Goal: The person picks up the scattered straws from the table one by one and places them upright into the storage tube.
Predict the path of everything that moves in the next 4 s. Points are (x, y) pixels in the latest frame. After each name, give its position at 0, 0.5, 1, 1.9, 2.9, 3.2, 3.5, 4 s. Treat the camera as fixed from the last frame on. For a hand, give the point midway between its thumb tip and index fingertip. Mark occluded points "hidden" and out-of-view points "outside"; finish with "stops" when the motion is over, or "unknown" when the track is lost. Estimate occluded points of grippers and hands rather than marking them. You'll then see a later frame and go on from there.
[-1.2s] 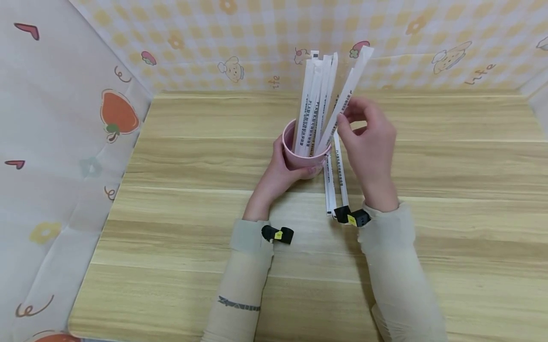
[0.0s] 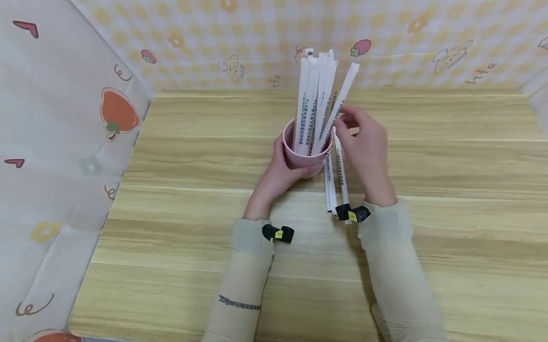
white paper-wrapped straw: (342, 175) (342, 175) (342, 175) (345, 171) (365, 141) (385, 107) (406, 92) (397, 91)
right hand: (337, 112) (344, 121) (341, 154) (342, 166) (363, 127) (382, 101) (400, 85) (387, 89)

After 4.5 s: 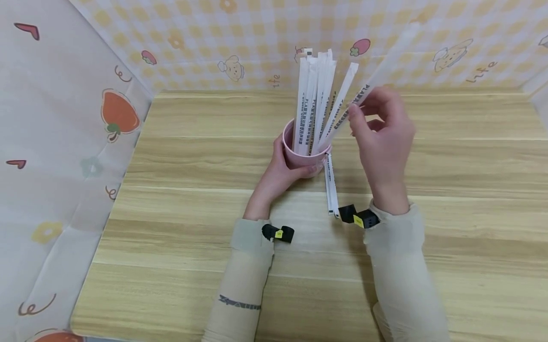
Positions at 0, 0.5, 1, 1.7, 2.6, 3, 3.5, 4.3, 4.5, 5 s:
white paper-wrapped straw: (360, 97) (345, 106) (339, 109) (335, 108) stops
white paper-wrapped straw: (331, 172) (331, 172) (331, 172) (331, 172) (332, 171) (333, 170) (339, 169) (372, 110) (387, 97) (407, 87)
right hand: (354, 96) (341, 106) (336, 112) (345, 118) (329, 157) (332, 162) (338, 163) (371, 108) (385, 98) (402, 90)

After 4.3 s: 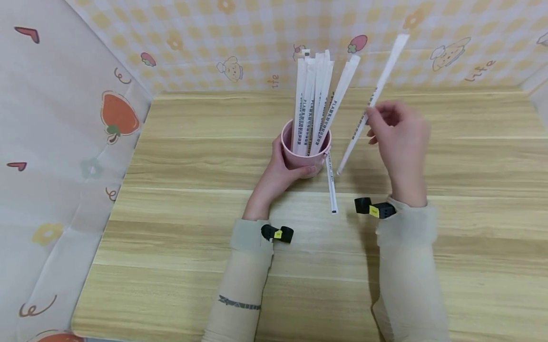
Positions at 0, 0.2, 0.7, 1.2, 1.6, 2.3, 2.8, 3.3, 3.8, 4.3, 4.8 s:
white paper-wrapped straw: (369, 110) (384, 97) (403, 87) (370, 92) (350, 101) (336, 110) stops
right hand: (368, 107) (382, 98) (398, 90) (365, 98) (348, 105) (331, 117) (336, 120) (332, 139) (329, 153) (331, 162) (336, 163)

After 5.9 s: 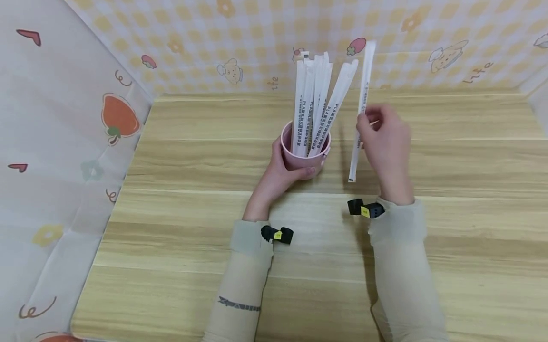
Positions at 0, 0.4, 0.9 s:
white paper-wrapped straw: (361, 114) (388, 89) (392, 90)
right hand: (362, 111) (384, 90) (385, 86)

